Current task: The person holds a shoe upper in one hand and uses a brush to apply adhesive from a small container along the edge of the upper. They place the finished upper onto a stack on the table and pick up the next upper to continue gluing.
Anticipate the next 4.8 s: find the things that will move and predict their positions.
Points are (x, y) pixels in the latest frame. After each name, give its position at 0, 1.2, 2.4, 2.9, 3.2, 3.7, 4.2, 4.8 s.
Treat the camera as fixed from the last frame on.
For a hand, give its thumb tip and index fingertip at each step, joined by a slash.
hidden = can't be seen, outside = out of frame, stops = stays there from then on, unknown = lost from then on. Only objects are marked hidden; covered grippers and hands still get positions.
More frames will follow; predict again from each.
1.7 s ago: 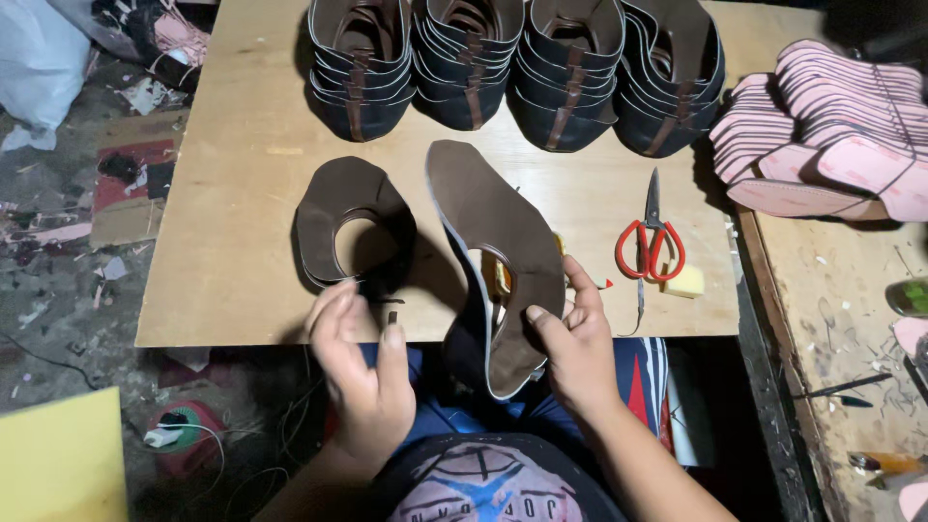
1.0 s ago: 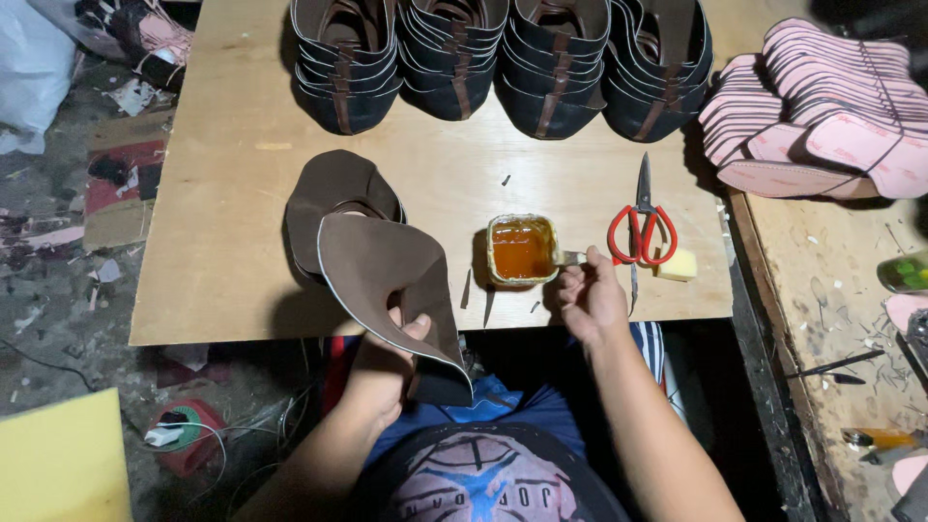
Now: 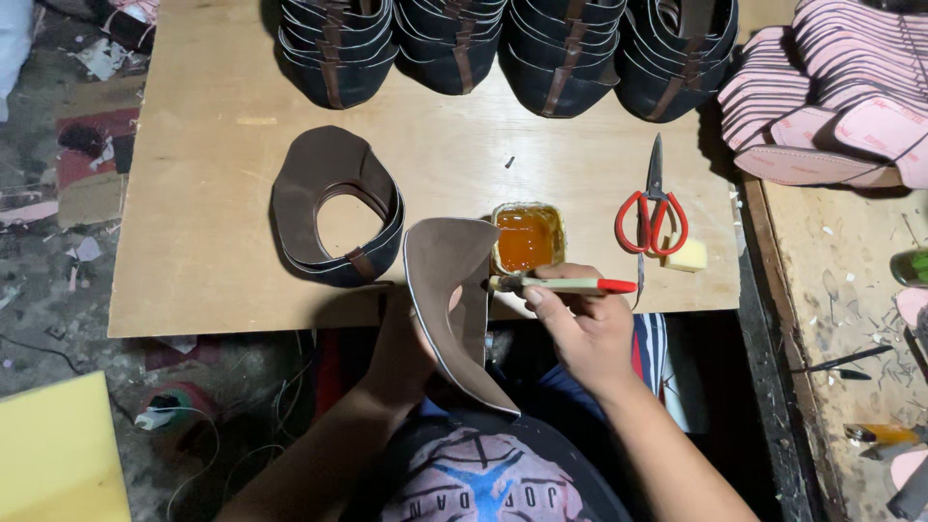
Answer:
black shoe upper with brown lining: (452, 307) (455, 382) (450, 385) (444, 379) (441, 377) (452, 362) (452, 354) (451, 344)
red-tipped glue brush: (563, 286) (538, 337) (566, 335) (562, 251) (583, 244) (568, 299) (563, 307) (574, 286)
left hand: (450, 304)/(457, 288) (462, 304)/(468, 283) (458, 308)/(453, 265) (420, 271)/(420, 248) (438, 310)/(430, 276) (473, 308)/(466, 280) (473, 291)/(471, 266) (481, 278)/(480, 254)
right hand: (537, 299)/(543, 282) (511, 342)/(524, 334) (524, 341)/(531, 329) (550, 259)/(554, 245) (565, 249)/(572, 234) (542, 308)/(545, 296) (535, 312)/(537, 303) (545, 297)/(548, 286)

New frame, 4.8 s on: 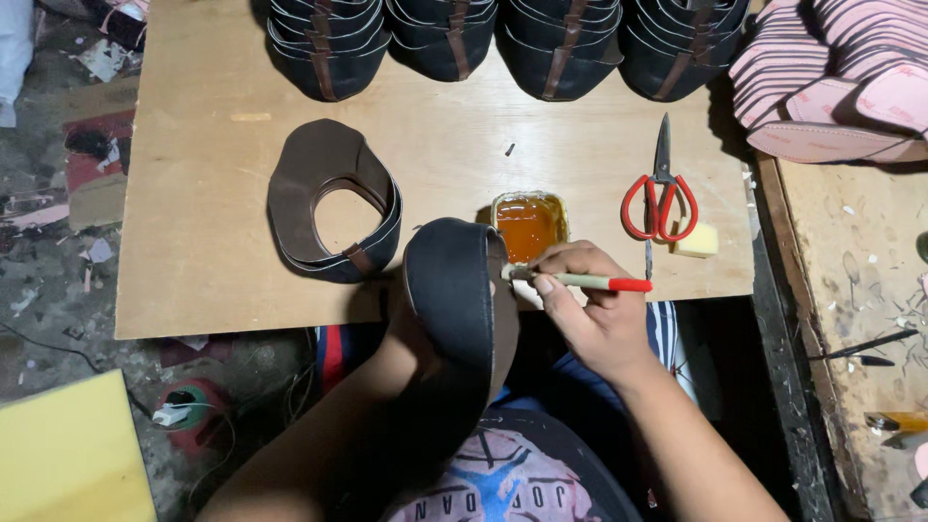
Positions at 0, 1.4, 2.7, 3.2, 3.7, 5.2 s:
black shoe upper with brown lining: (452, 341) (421, 329) (395, 328) (423, 319) (410, 344) (397, 377)
red-tipped glue brush: (577, 278) (580, 309) (576, 228) (598, 277) (603, 286) (609, 281)
left hand: (481, 272)/(480, 247) (472, 310)/(479, 274) (441, 301)/(457, 295) (477, 302)/(489, 288) (481, 301)/(502, 292) (469, 360)/(495, 318)
right hand: (547, 291)/(550, 279) (545, 316)/(545, 308) (553, 234)/(566, 212) (574, 282)/(571, 272) stops

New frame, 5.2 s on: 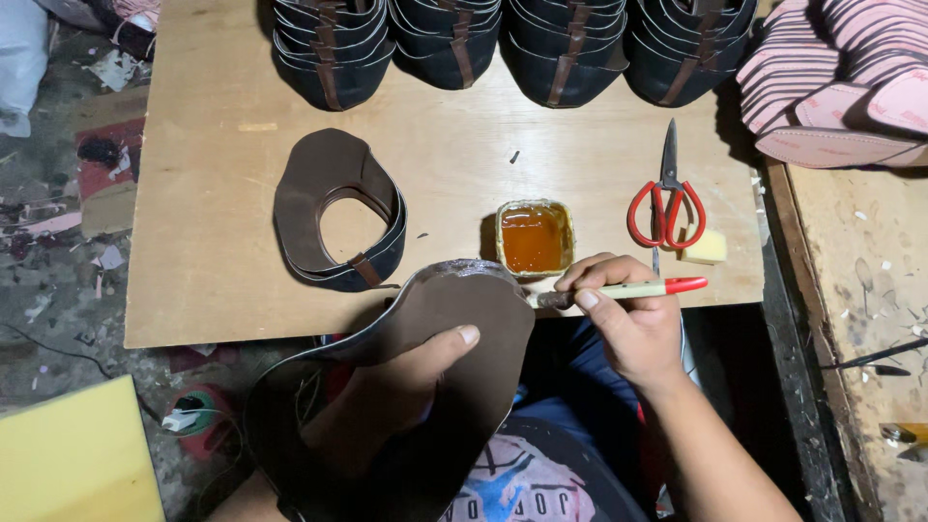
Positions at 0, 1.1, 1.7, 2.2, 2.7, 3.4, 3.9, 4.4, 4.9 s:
black shoe upper with brown lining: (403, 391) (390, 377) (436, 355) (442, 357) (443, 356) (440, 324) (457, 336) (450, 331) (457, 327)
red-tipped glue brush: (616, 291) (606, 319) (604, 263) (596, 297) (599, 250) (609, 273) (604, 287) (593, 320) (595, 278)
left hand: (476, 375)/(502, 331) (450, 312)/(475, 302) (459, 291)/(456, 260) (453, 298)/(469, 281) (474, 350)/(493, 352) (469, 319)/(456, 315) (484, 317)/(482, 306) (475, 311)/(473, 292) (477, 310)/(472, 285)
right hand: (582, 293)/(584, 285) (572, 314)/(574, 304) (578, 264)/(574, 242) (565, 291)/(562, 280) (569, 258)/(572, 242) (583, 276)/(578, 268) (570, 285)/(571, 274) (555, 318)/(556, 311) (563, 278)/(562, 264)

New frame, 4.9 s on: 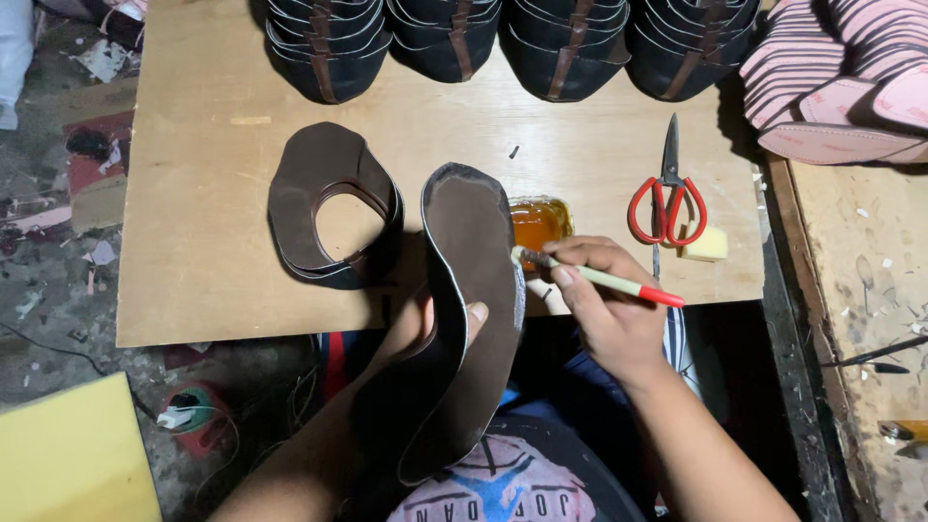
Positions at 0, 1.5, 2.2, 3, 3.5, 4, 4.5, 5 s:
black shoe upper with brown lining: (457, 326) (456, 300) (447, 283) (430, 283) (357, 283) (362, 293) (401, 286) (462, 261)
red-tipped glue brush: (597, 277) (579, 244) (591, 270) (589, 282) (566, 302) (552, 320) (593, 267) (591, 235)
left hand: (476, 310)/(471, 284) (508, 282)/(507, 286) (480, 298)/(470, 298) (474, 297)/(456, 296) (429, 252)/(441, 248) (431, 252)/(441, 263) (455, 274)/(458, 280) (397, 235)/(398, 187)
right hand: (564, 277)/(564, 263) (545, 268)/(576, 216) (569, 275)/(560, 264) (559, 282)/(555, 261) (542, 304)/(539, 282) (530, 323)/(529, 308) (578, 265)/(576, 243) (616, 235)/(595, 248)

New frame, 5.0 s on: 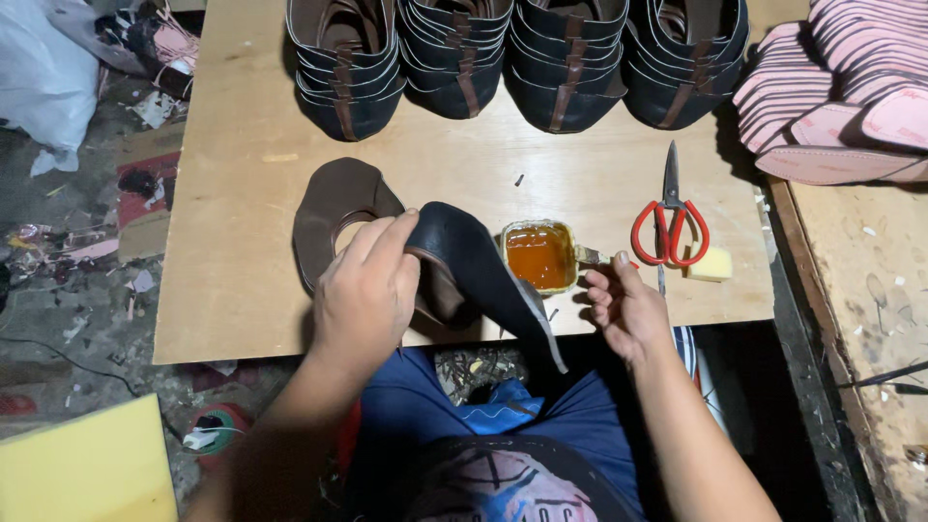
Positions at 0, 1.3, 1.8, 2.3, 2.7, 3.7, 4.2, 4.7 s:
black shoe upper with brown lining: (471, 283) outside outside outside outside outside hidden hidden
black shoe upper with brown lining: (345, 218) (345, 218) (345, 218) (345, 218) (345, 218) (380, 214) (489, 275) (382, 338)
left hand: (408, 257)/(410, 214) (251, 277)/(228, 258) (245, 297)/(227, 291) (261, 266)/(247, 265) (310, 283)/(312, 274) (397, 294)/(406, 280) (446, 346)/(451, 304) (437, 344)/(443, 316)
right hand: (624, 259)/(604, 271) outside unknown

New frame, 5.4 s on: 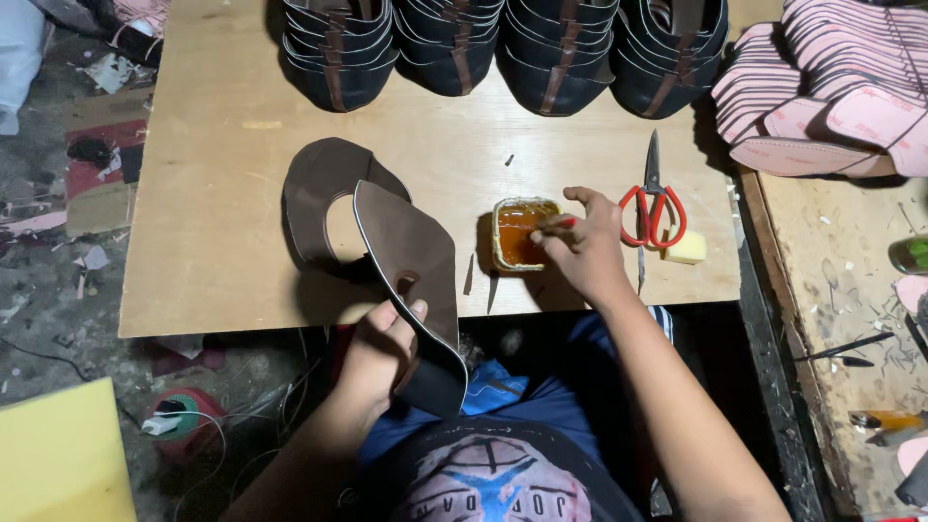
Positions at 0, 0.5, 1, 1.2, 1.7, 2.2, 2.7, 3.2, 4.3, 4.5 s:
red-tipped glue brush: (554, 228) (589, 265) (575, 286) (557, 290) (557, 305) (557, 305) (549, 314) (552, 314) (565, 243) (561, 232)
black shoe upper with brown lining: (410, 290) (425, 267) (452, 272) (478, 285) (475, 315) (485, 346) (478, 356) (443, 373) (485, 319) (440, 330)
left hand: (421, 307)/(418, 327) (442, 277)/(442, 290) (467, 281)/(475, 280) (471, 283)/(473, 293) (474, 293)/(477, 279) (470, 289)/(485, 282) (470, 291)/(471, 259) (468, 276)/(463, 255) (451, 287)/(448, 256) (443, 280)/(444, 250)
right hand: (538, 238)/(545, 225) (569, 273)/(565, 268) (540, 282)/(548, 267) (527, 288)/(534, 275) (527, 308)/(531, 301) (525, 303)/(532, 291) (518, 315)/(527, 306) (521, 318)/(524, 307) (543, 248)/(551, 233) (542, 241)/(550, 231)

